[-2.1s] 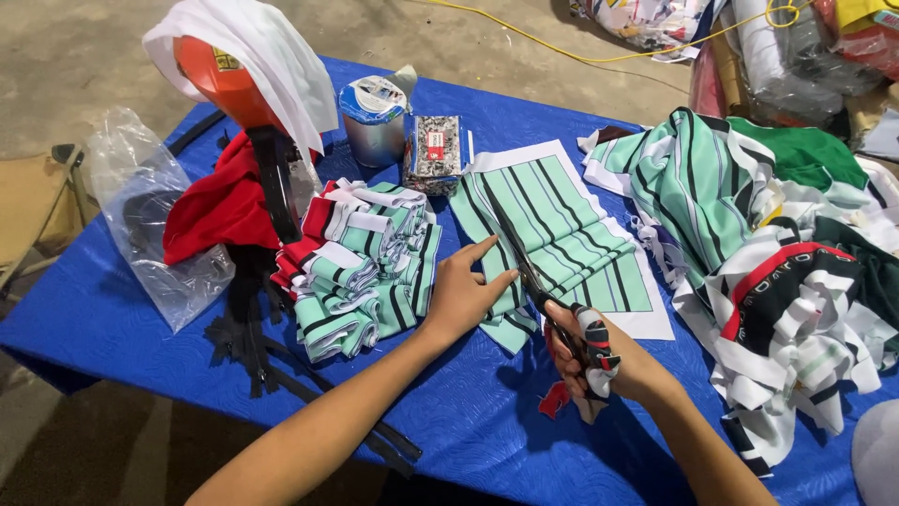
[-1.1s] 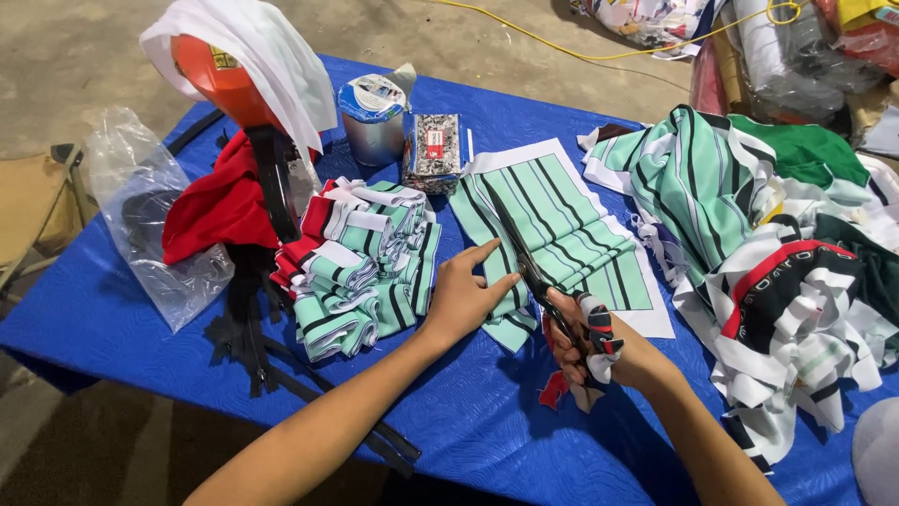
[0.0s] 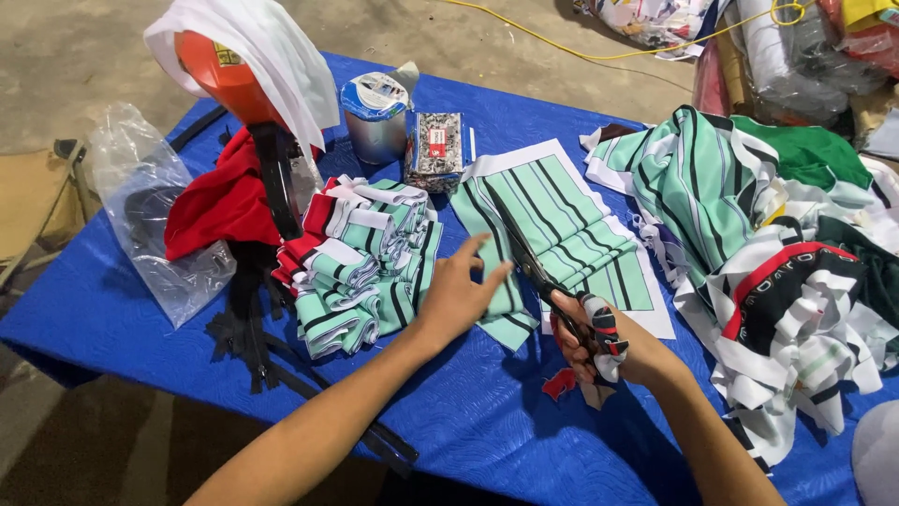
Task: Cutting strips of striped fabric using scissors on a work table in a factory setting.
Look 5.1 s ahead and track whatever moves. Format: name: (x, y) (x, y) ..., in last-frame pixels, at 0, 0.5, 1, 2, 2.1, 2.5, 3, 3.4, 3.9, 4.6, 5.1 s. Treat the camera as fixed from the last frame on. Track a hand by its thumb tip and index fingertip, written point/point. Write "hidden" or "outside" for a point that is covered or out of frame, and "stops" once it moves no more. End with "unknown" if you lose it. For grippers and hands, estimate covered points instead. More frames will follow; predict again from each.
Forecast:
large scissors with cloth-wrapped handles: (538, 278) (553, 293) (545, 301) (547, 302) (547, 301) (547, 298) (547, 294) (545, 293) (543, 292) (541, 290) (537, 285)
mint striped fabric panel with white border: (566, 233) (579, 241) (589, 254) (585, 255) stops
mint striped fabric strip with white back: (499, 278) (486, 293) (491, 270) (500, 265) (501, 265) (501, 263) (499, 267) stops
left hand: (516, 268)/(494, 236) (569, 217)/(536, 207) (532, 168)/(522, 185) (497, 221)/(496, 215) (500, 225)/(497, 210) (503, 236)/(482, 209) (516, 245)/(504, 241) stops
right hand: (545, 304)/(555, 351) (551, 306)/(579, 360) (558, 311)/(572, 370) (566, 316)/(570, 374) (558, 318)/(571, 377) (557, 319)/(574, 379) (565, 317)/(577, 374) (559, 318)/(570, 368) (558, 316)/(575, 372) (560, 310)/(569, 364) (555, 312)/(569, 366)

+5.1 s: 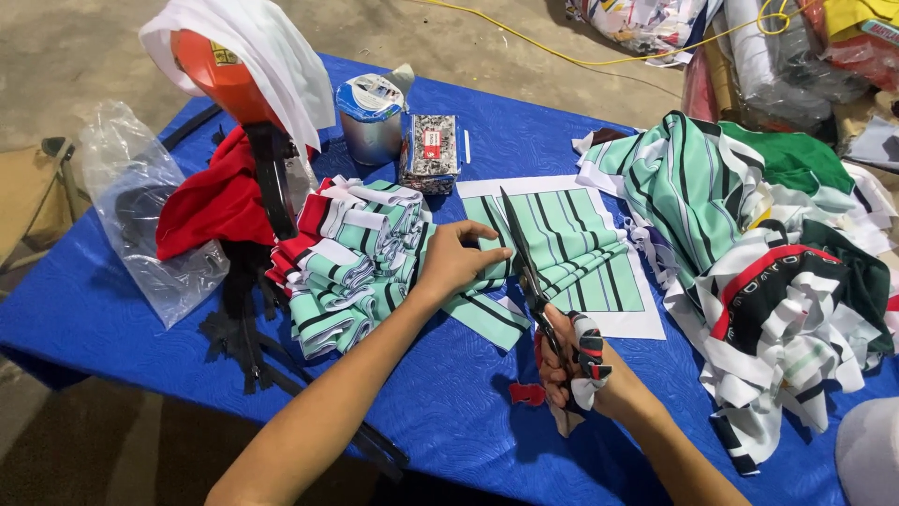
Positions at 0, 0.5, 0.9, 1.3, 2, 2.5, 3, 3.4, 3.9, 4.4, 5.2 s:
large scissors with cloth-wrapped handles: (530, 284) (528, 278) (528, 276) (529, 274) (530, 268) (529, 263) (525, 261) (526, 259) stops
right hand: (548, 311)/(562, 363) (550, 305)/(557, 354) (544, 300)/(552, 348) (546, 301)/(554, 348) (538, 285)/(545, 340) (547, 278)/(544, 330) (539, 281)/(547, 328) (536, 274)/(546, 330) (536, 270)/(546, 325) (542, 267)/(547, 321) (523, 271)/(531, 325)

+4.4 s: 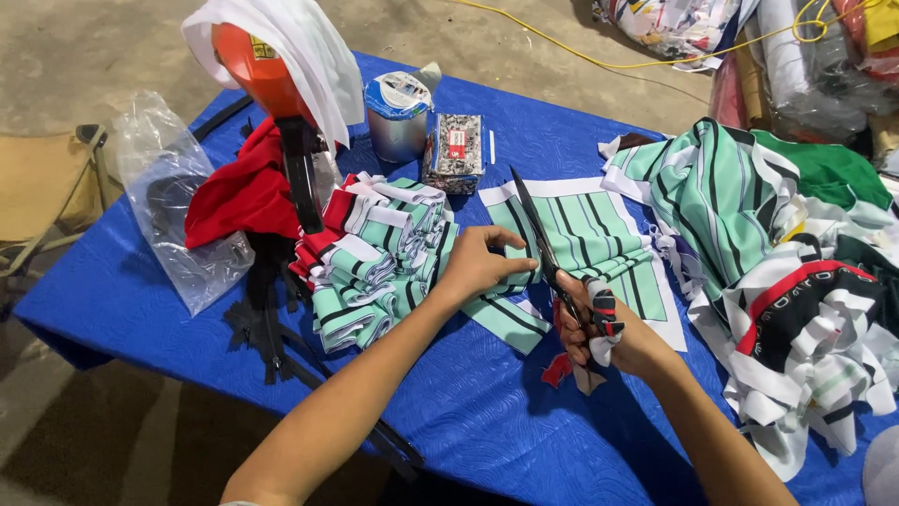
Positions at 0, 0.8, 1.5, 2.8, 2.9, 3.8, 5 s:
large scissors with cloth-wrapped handles: (546, 259) (547, 258) (546, 254) (532, 248) (532, 247) (528, 245) (526, 242)
left hand: (533, 269)/(523, 246) (535, 269)/(523, 248) (519, 248)/(508, 214) (501, 245)/(507, 213) stops
right hand: (564, 273)/(567, 328) (547, 276)/(552, 331) (553, 263)/(558, 320) (520, 267)/(536, 322) (519, 266)/(536, 323) (524, 260)/(540, 317) (523, 262)/(535, 309)

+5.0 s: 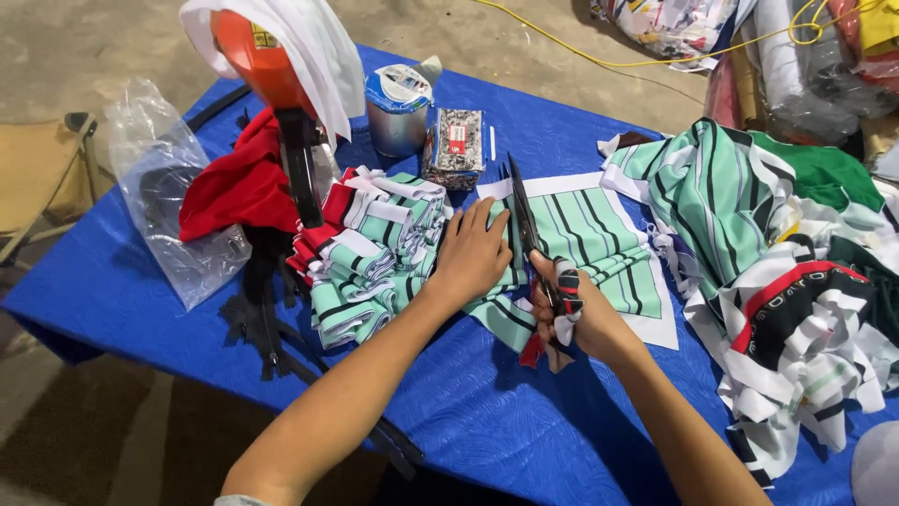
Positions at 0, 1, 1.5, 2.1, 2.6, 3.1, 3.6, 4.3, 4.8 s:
large scissors with cloth-wrapped handles: (530, 239) (626, 240) stops
mint striped fabric strip with white back: (508, 274) (551, 260) (573, 260) (531, 242) (526, 279) (531, 276) (534, 277) (536, 277) (537, 266)
left hand: (500, 244)/(506, 213) (554, 256)/(556, 243) (516, 297)/(528, 267) (503, 137)/(529, 110) (550, 250)/(535, 207) (560, 197)/(531, 166) (530, 314)/(532, 283) (530, 342)/(540, 282) (533, 323)/(539, 309)
right hand: (524, 258)/(535, 306) (585, 268)/(607, 249) (650, 252)/(640, 250) (529, 338)/(535, 331) (535, 382)/(535, 373) (526, 391)/(540, 387) (525, 395)/(539, 391) (529, 394)/(544, 397) (543, 330)/(543, 328)

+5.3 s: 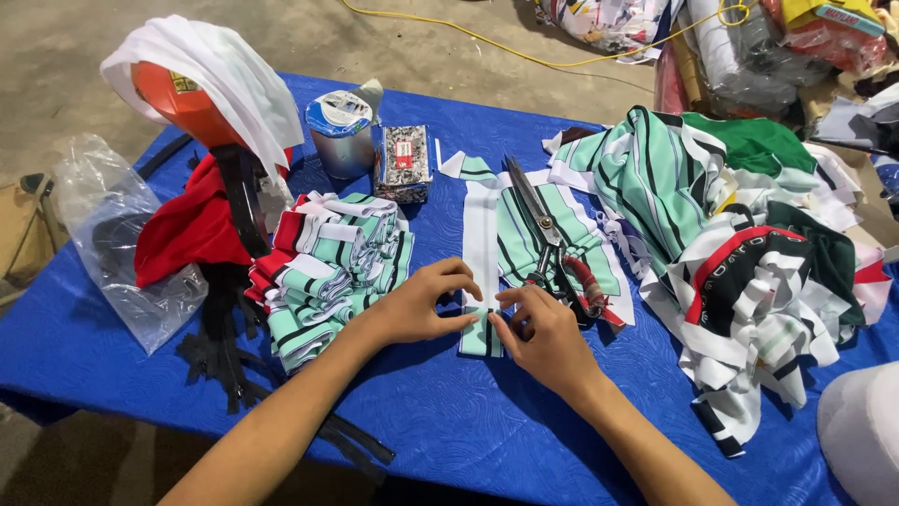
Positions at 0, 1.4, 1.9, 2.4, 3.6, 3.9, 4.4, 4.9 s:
left hand: (476, 320)/(476, 301) (474, 340)/(479, 330) (467, 275)/(484, 273) (463, 301)/(467, 283) (459, 293)/(465, 288) (462, 298)/(469, 293) (472, 332)/(461, 333) (473, 303)/(477, 311)
right hand: (494, 316)/(496, 302) (481, 358)/(485, 356) (482, 303)/(489, 301) (478, 294)/(489, 290) (478, 332)/(479, 318) (481, 332)/(483, 321) (477, 360)/(485, 356) (485, 347)/(482, 339)

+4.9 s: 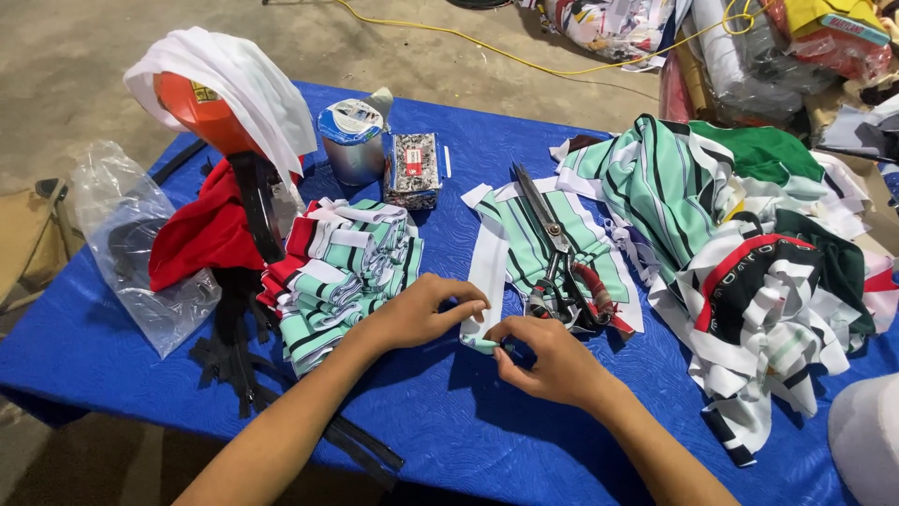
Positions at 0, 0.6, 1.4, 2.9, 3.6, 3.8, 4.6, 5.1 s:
left hand: (484, 309)/(487, 317) (479, 343)/(481, 346) (481, 349)/(479, 340) (477, 324)/(487, 301) (487, 304)/(490, 301) (489, 337)/(493, 321) (485, 335)/(483, 326) (480, 337)/(477, 334)
right hand: (495, 352)/(493, 345) (482, 376)/(484, 373) (493, 357)/(495, 350) (492, 349)/(493, 345) (491, 352)/(496, 345) (489, 346)/(491, 336) (486, 378)/(492, 354) (487, 368)/(496, 364)

